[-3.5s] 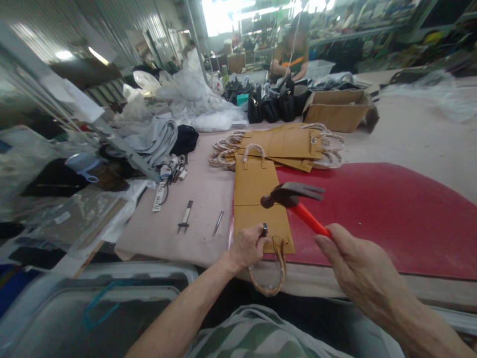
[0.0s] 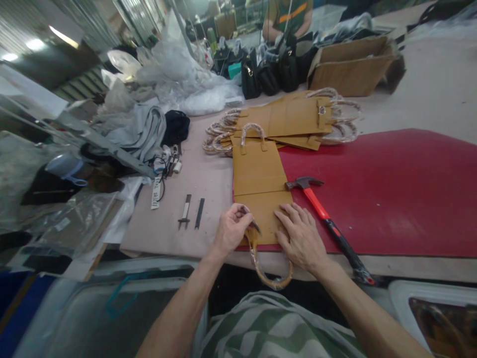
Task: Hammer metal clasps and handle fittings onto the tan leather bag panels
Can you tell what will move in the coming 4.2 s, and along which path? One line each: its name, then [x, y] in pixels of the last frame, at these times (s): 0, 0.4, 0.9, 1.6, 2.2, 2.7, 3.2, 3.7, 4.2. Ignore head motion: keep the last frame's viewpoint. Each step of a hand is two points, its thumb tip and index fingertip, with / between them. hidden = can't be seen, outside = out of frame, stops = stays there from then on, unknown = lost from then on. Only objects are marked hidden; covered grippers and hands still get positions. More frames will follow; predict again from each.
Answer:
claw hammer with red and black handle: [326, 220] [326, 220] [326, 220] [322, 220] [350, 231] [374, 241] [346, 215] [341, 219] [341, 219]
thin round silver punch: [250, 221] [258, 221] [261, 222] [268, 223] [269, 222] [267, 222] [268, 223] [258, 220] [210, 202]
left hand: [253, 214]/[248, 215] [260, 216]/[260, 219] [265, 225]/[269, 225] [267, 228]/[271, 230] [267, 228]/[272, 230] [267, 229]/[271, 231] [269, 228]/[270, 232] [256, 213]/[259, 220] [210, 207]/[209, 201]
right hand: [279, 229]/[275, 213] [279, 230]/[274, 214] [280, 232]/[276, 217] [311, 213]/[316, 221] [341, 242]/[356, 256] [347, 249]/[356, 260] [340, 216]/[342, 221] [281, 236]/[277, 221] [280, 236]/[278, 220]

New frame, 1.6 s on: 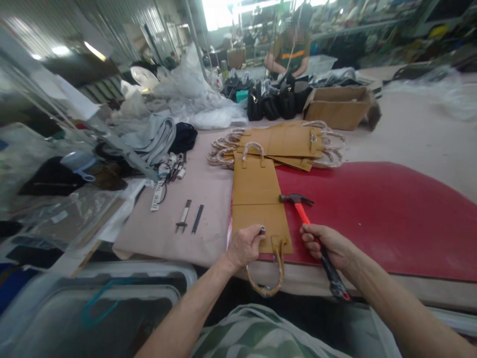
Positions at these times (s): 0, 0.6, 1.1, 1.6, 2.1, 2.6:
claw hammer with red and black handle: [311, 232] [330, 237] [351, 249] [332, 230] [328, 234] [328, 234]
thin round silver punch: [262, 232] [263, 231] [261, 231] [263, 232] [254, 227] [210, 208]
left hand: [261, 236]/[265, 238] [261, 237]/[265, 238] [261, 237]/[265, 239] [263, 236]/[264, 240] [252, 221]/[255, 227] [210, 212]/[209, 207]
right hand: [301, 225]/[305, 232] [322, 243]/[334, 259] [328, 253]/[336, 265] [326, 230]/[328, 236] [273, 245]/[270, 231] [273, 245]/[271, 230]

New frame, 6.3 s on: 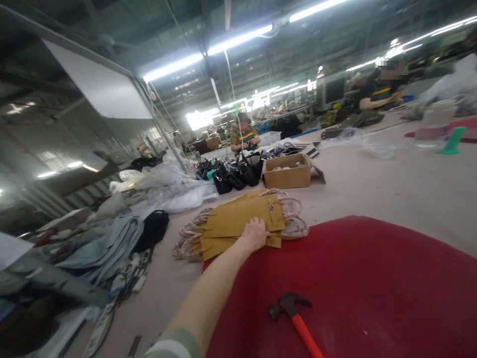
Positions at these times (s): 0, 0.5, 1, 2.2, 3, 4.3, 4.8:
tan leather bag panel with metal clasp: [242, 216] [234, 222] [222, 310] [215, 337] [221, 322] [222, 317] [222, 317]
left hand: [268, 233]/[263, 225] [238, 242]/[246, 237] outside/[212, 357] outside/[216, 341] [211, 350]/[215, 326] outside outside

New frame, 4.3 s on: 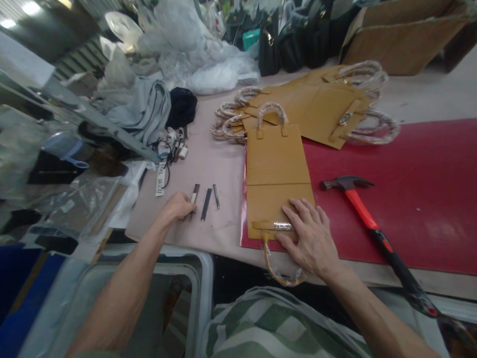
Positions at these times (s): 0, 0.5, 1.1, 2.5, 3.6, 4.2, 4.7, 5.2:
claw hammer with red and black handle: [373, 229] [373, 229] [373, 229] [373, 229] [373, 229] [373, 227] [420, 211] hidden
two-pronged steel punch: [194, 198] [220, 206] [235, 217] [242, 220] [250, 218] [253, 215] [259, 214] [258, 215]
left hand: [196, 209]/[191, 209] [233, 213]/[231, 207] [247, 221]/[249, 217] [252, 224]/[255, 222] [257, 225]/[261, 222] stops
right hand: [279, 231]/[283, 209] [279, 230]/[283, 209] [280, 231]/[283, 209] [279, 230]/[282, 209] [280, 230]/[283, 211] [370, 228]/[374, 224] [370, 208]/[375, 226] unknown

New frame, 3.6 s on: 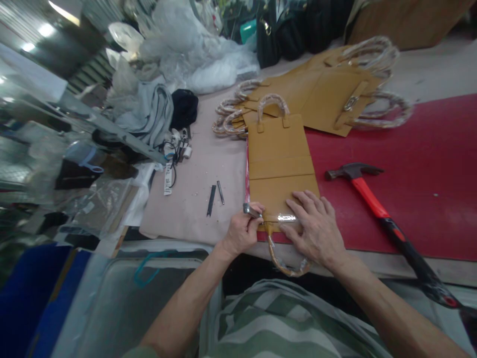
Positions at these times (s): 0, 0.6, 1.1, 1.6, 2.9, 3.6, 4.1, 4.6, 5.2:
claw hammer with red and black handle: [383, 218] [383, 216] [419, 191] hidden [408, 224] stops
two-pronged steel punch: [252, 211] [256, 208] [262, 206] [261, 207] [254, 206] [290, 201] [285, 197] [277, 194] [277, 195]
left hand: [259, 218]/[263, 215] [260, 218]/[264, 214] [261, 218]/[265, 217] [262, 219]/[266, 216] [269, 214]/[272, 210] [305, 211]/[305, 207] [303, 207]/[301, 203] [297, 204]/[295, 201] [297, 206]/[295, 202]
right hand: [284, 222]/[286, 203] [380, 217]/[385, 213] [366, 192]/[376, 211] unknown

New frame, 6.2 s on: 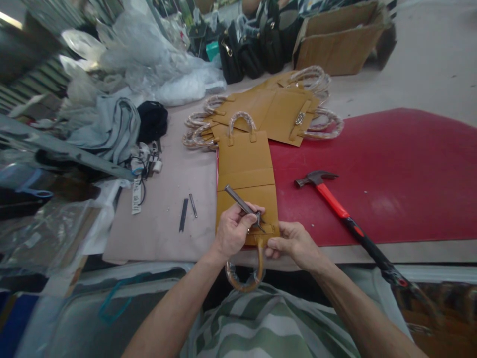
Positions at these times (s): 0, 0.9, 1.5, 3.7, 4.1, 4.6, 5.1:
claw hammer with red and black handle: [345, 218] [345, 218] [345, 218] [450, 289] [361, 226] [343, 214] [343, 214]
two-pronged steel punch: [243, 204] [255, 210] [264, 219] [275, 220] [274, 221] [258, 209] [193, 212]
left hand: [259, 212]/[257, 211] [264, 221]/[269, 216] [269, 227]/[274, 222] [271, 231]/[277, 228] [272, 231]/[278, 228] [267, 219]/[271, 218] [193, 222]/[193, 227]
right hand: [266, 242]/[264, 239] [268, 240]/[267, 236] [285, 244]/[282, 240] [397, 276]/[394, 278] [350, 227]/[366, 245] [272, 239]/[269, 216] [272, 239]/[269, 222]

